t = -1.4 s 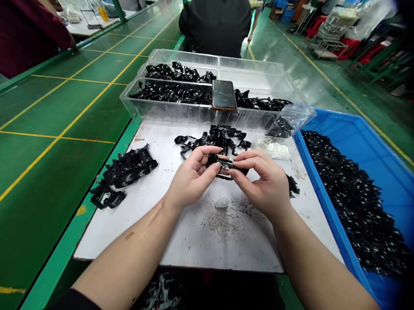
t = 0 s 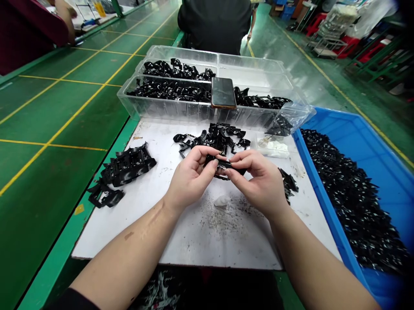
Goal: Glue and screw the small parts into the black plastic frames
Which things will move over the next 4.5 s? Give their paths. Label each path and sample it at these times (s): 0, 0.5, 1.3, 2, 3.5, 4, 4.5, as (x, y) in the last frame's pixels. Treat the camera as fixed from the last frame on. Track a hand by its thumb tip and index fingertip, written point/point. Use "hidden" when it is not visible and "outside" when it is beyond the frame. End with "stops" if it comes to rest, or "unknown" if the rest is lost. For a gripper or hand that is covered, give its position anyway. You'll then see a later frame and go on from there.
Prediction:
black plastic frame: (225, 168) (227, 163) (227, 167) (227, 172) (212, 155) (224, 167) (229, 169)
small white glue bottle: (221, 201) (221, 201) (221, 201) (221, 201) (221, 201) (256, 168) (255, 170)
left hand: (221, 161)/(219, 155) (218, 162)/(217, 155) (221, 162)/(218, 157) (223, 157)/(224, 152) (216, 164)/(213, 138) (226, 178)/(234, 153) (229, 183)/(237, 154)
right hand: (228, 170)/(234, 171) (235, 166)/(240, 156) (233, 167)/(240, 163) (234, 172)/(228, 167) (227, 219)/(221, 195) (236, 166)/(233, 164) (230, 168)/(232, 173)

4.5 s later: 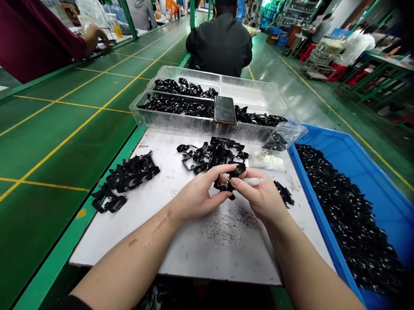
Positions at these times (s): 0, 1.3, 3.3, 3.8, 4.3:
black plastic frame: (229, 180) (231, 183) (220, 175) stops
small white glue bottle: (252, 182) (255, 177) hidden (271, 186) (271, 186)
left hand: (229, 193)/(236, 167) (228, 197)/(239, 170) (224, 190)/(225, 156) stops
right hand: (230, 179)/(231, 183) (235, 175)/(250, 174) unknown

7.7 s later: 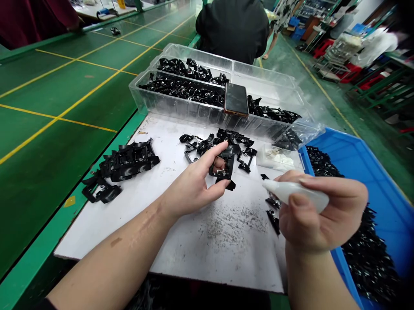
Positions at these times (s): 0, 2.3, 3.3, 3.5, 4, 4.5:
small white glue bottle: (296, 194) (231, 205) stops
thin metal pick: hidden (326, 170) (276, 185) (271, 187) (318, 179) (310, 148)
right hand: (292, 192)/(302, 182) (292, 175)/(313, 166) (270, 186)/(281, 178) (265, 188)/(275, 180) (303, 171)/(309, 169) (302, 148)/(296, 148)

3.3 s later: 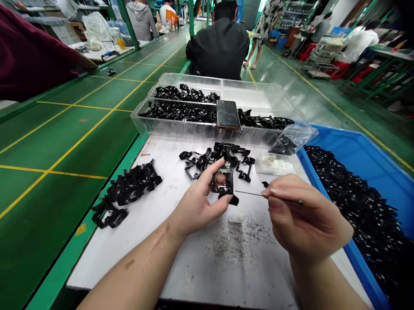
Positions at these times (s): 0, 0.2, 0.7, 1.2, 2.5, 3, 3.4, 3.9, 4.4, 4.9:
black plastic frame: (224, 182) (224, 182) (224, 182) (220, 183) (233, 190) (232, 188) (233, 189) (232, 187) (232, 189) (226, 184)
thin metal pick: (268, 196) (264, 199) (306, 187) (302, 152) hidden hidden hidden hidden hidden hidden
left hand: (230, 197)/(224, 160) (230, 197)/(225, 160) (228, 197)/(224, 160) (225, 194)/(221, 162) (235, 208)/(238, 177) (229, 204)/(236, 176) (230, 205)/(238, 177) (233, 204)/(238, 178) (234, 203)/(238, 175) (229, 196)/(231, 170)
right hand: (265, 197)/(270, 190) (261, 199)/(265, 193) (292, 180)/(297, 178) (295, 154)/(290, 154) (234, 185)/(235, 191) (230, 190)/(234, 190) (235, 185)/(240, 191) (234, 185)/(230, 188) (232, 187)/(233, 190) (241, 176)/(235, 175)

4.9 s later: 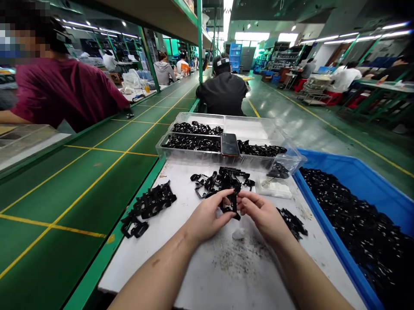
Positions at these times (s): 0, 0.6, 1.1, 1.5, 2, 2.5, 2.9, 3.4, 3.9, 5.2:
black plastic frame: (230, 203) (147, 204) (136, 214) (144, 207) (134, 229) stops
black plastic frame: hidden hidden hidden hidden (209, 198) (209, 198) (207, 205) (240, 199) (237, 199) (236, 205)
left hand: (232, 213)/(233, 190) (151, 205)/(149, 188) (136, 220)/(130, 212) (147, 210)/(147, 196) (209, 206)/(204, 186) (203, 212)/(201, 196) (197, 212)/(198, 199) (231, 207)/(237, 189) (235, 203)/(227, 180) (239, 208)/(231, 194)
right hand: (241, 196)/(237, 195) (249, 193)/(246, 196) (249, 193)/(245, 195) (246, 195)/(242, 198) unknown

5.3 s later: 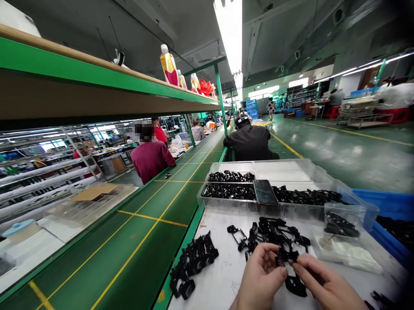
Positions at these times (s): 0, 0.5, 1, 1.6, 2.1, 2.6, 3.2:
black plastic frame: (291, 270) (294, 270) (292, 270) (289, 261) (287, 255) (288, 260) (288, 263)
left hand: (294, 271)/(280, 251) (296, 276)/(287, 254) (287, 265)/(284, 254) (276, 251)/(266, 246) (287, 264)/(268, 237) (295, 273)/(271, 244) (290, 265)/(274, 248)
right hand: (291, 263)/(292, 274) (292, 262)/(296, 274) (293, 263)/(293, 272) (306, 262)/(303, 246) (310, 260)/(316, 261) (302, 262)/(298, 259) (301, 264)/(294, 261)

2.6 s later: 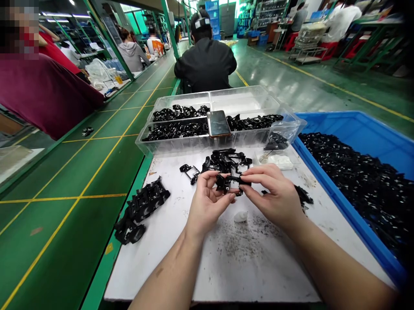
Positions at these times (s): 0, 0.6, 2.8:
left hand: (236, 194)/(218, 175) (233, 189)/(220, 178) (229, 186)/(217, 182)

